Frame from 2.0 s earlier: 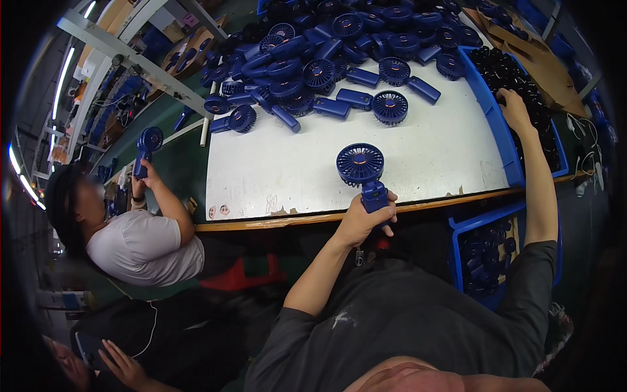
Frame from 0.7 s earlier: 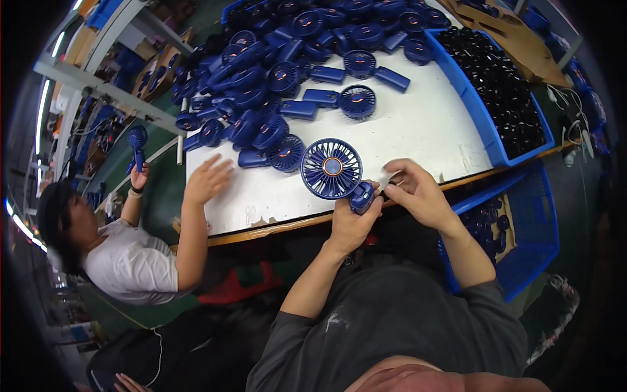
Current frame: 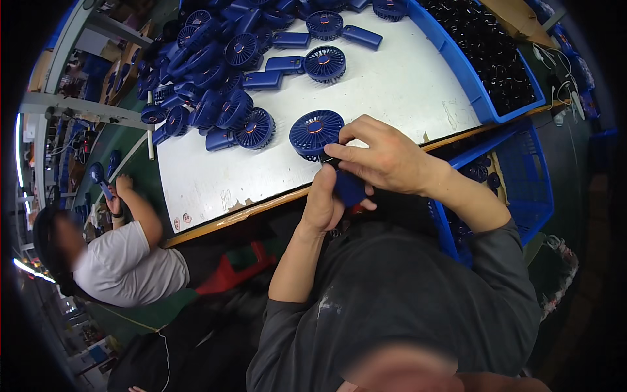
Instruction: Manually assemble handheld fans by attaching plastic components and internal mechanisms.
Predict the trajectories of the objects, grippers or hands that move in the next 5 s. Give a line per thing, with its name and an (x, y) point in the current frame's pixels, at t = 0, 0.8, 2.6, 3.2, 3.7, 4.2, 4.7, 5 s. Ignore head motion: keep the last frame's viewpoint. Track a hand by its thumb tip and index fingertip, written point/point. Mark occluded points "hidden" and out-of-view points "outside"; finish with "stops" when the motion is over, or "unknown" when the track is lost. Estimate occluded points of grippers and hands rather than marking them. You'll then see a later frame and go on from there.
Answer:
blue handheld fan: (328, 152) (473, 179) hidden hidden hidden hidden hidden hidden
blue handheld fan: (174, 124) (174, 124) (328, 155) (327, 148) (318, 146) (327, 162) (449, 160) (473, 189)
small black plastic cap: hidden hidden hidden hidden (368, 155) (329, 167) hidden hidden
left hand: (325, 161)/(360, 157) (182, 129)/(161, 127) (360, 198)/(362, 180) (365, 175)/(363, 163) (360, 160)/(355, 142) (316, 165)/(358, 160) (319, 142)/(259, 97) (210, 110)/(177, 115)
right hand: (346, 171)/(330, 150) (461, 189)/(464, 181) (465, 46)/(457, 33) (479, 38)/(478, 32) (373, 167)/(365, 145) (344, 181)/(328, 155) (425, 188)/(426, 162) (469, 198)/(479, 192)

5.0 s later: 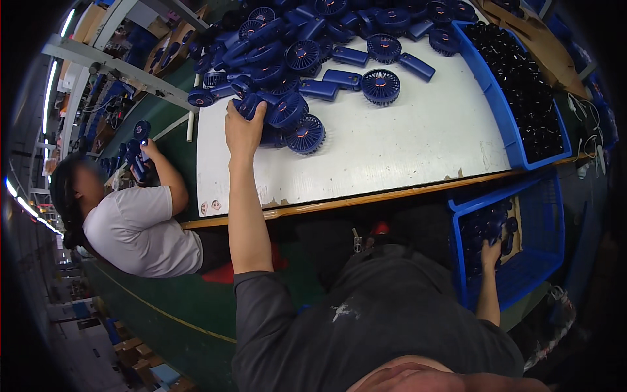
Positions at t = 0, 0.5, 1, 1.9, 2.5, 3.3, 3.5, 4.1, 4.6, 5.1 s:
blue handheld fan: (249, 106) (393, 211) (389, 195) (352, 162) (369, 169) (501, 210) (492, 231) hidden hidden hidden
blue handheld fan: (285, 111) (285, 111) (285, 111) (285, 111) (285, 111) (285, 111) (289, 111) (394, 183) (396, 157) (363, 165)
small black plastic cap: hidden hidden hidden (474, 98) (385, 180) hidden hidden hidden hidden hidden
left hand: (264, 105)/(230, 102) (357, 223)/(385, 181) (367, 167)/(402, 169) (397, 187)/(391, 171) (401, 201)/(402, 189) (313, 127)/(272, 97) (307, 118)/(271, 94) (360, 170)/(382, 149) (413, 198)/(419, 174) (393, 201)/(392, 185)
right hand: (486, 239)/(497, 234) (450, 193)/(436, 178) (398, 235)/(402, 210) (481, 101)/(477, 87) (399, 189)/(393, 173) (478, 221)/(488, 209) (484, 239)/(492, 235) (410, 214)/(415, 186) (492, 107)/(488, 100) (507, 98)/(500, 92)

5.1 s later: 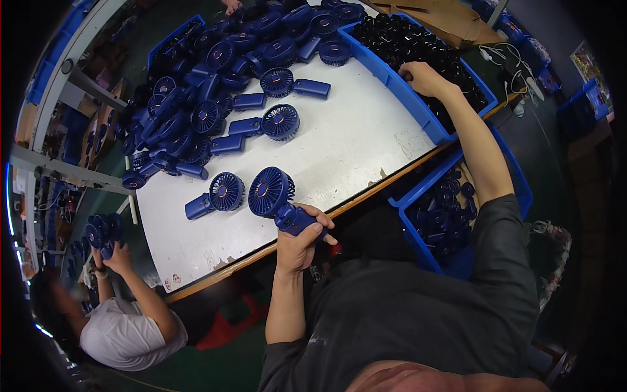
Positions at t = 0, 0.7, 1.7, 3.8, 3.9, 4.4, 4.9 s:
blue handheld fan: (218, 196) (218, 196) (218, 196) (278, 205) (276, 205) (267, 211) (287, 208)
small black plastic cap: hidden (414, 60) (289, 215) hidden hidden hidden hidden
small black plastic cap: hidden hidden hidden hidden hidden (314, 213) (290, 216)
left hand: (320, 227)/(315, 212) (329, 214)/(324, 205) (290, 218)/(322, 212) (323, 227)/(316, 212) (323, 224)/(315, 210) (310, 213)/(303, 207) (307, 226)/(319, 215)
right hand: (412, 80)/(403, 78) (416, 70)/(406, 54) (309, 217)/(290, 205) (416, 55)/(417, 51) (418, 51)/(419, 46) (321, 212)/(315, 211) (305, 217)/(290, 208)

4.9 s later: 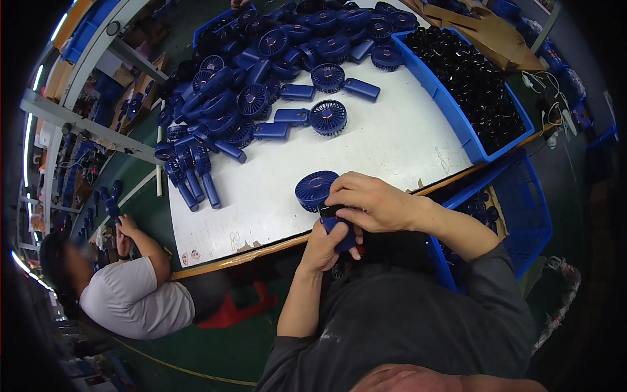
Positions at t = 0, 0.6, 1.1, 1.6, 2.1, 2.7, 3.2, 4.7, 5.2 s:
blue handheld fan: (324, 203) (390, 194) (477, 223) hidden hidden hidden hidden hidden hidden
blue handheld fan: (253, 130) (253, 130) (254, 134) (329, 176) (346, 203) (336, 192) (317, 203) (373, 190) (476, 232)
left hand: (343, 223)/(355, 215) (402, 230)/(363, 168) (276, 145)/(277, 122) (353, 216)/(362, 195) (333, 216)/(308, 180) (365, 222)/(364, 198) (347, 227)/(344, 213) (391, 211)/(369, 176) (313, 129)/(309, 106)
right hand: (343, 214)/(330, 202) (365, 236)/(362, 203) (471, 234)/(479, 229) (414, 208)/(390, 207) (362, 237)/(353, 221) (406, 132)/(405, 126) (446, 80)/(444, 75) (365, 226)/(370, 192) (471, 240)/(480, 235)

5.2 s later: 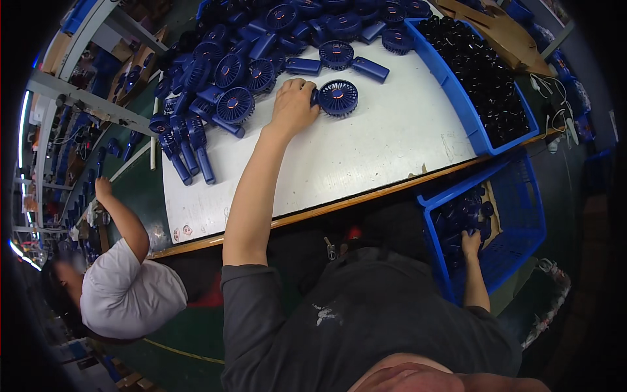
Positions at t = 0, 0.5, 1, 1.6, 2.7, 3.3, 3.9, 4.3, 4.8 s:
blue handheld fan: (326, 97) (373, 178) (352, 164) (325, 161) (429, 183) hidden hidden hidden hidden
blue handheld fan: (348, 60) (348, 60) (348, 60) (348, 60) (348, 60) (348, 60) (378, 73) (413, 102) (399, 97)
left hand: (314, 106)/(311, 83) (365, 167)/(355, 152) (373, 194)/(377, 163) (363, 172)/(357, 156) (398, 180)/(372, 124) (344, 80)/(326, 51) (371, 81)/(352, 57) (386, 120)/(367, 91) (390, 123)/(365, 95)
right hand: (466, 232)/(475, 228) (373, 222)/(375, 195) (443, 69)/(448, 62) (372, 178)/(366, 150) (411, 211)/(411, 185) (450, 219)/(452, 211) (427, 164)/(428, 150) (422, 120)/(435, 92) (419, 114)/(424, 89)

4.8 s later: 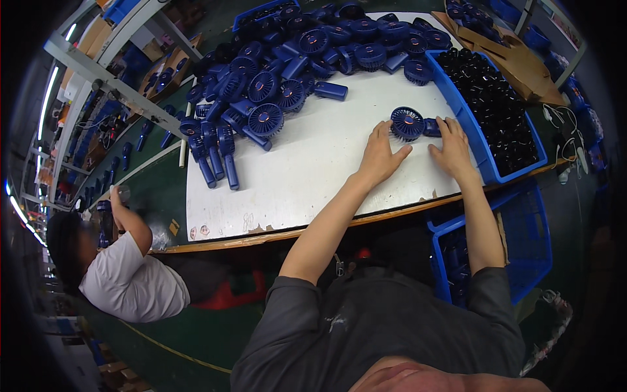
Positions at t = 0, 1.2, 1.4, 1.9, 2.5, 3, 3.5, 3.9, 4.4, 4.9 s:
blue handheld fan: (416, 125) (372, 171) (362, 180) (339, 183) (331, 184) (340, 181) (328, 189) (367, 192) (402, 198) (477, 250)
small black plastic cap: hidden hidden hidden hidden (479, 100) (448, 124) (370, 205) (359, 200) hidden hidden
left hand: (407, 149)/(386, 121) (379, 211)/(382, 190) (378, 219)/(374, 203) (375, 213)/(373, 201) (372, 208)/(370, 196) (380, 206)/(375, 195) (365, 206)/(359, 196) (361, 210)/(383, 210) (406, 222)/(391, 187) (281, 128)/(239, 119)
right hand: (434, 143)/(441, 119) (474, 109)/(471, 100) (478, 111)/(473, 104) (478, 106)/(475, 102) (478, 105)/(484, 104) (450, 133)/(444, 122) (381, 212)/(374, 203) (373, 207)/(365, 189) (380, 235)/(387, 206) (471, 257)/(482, 253)

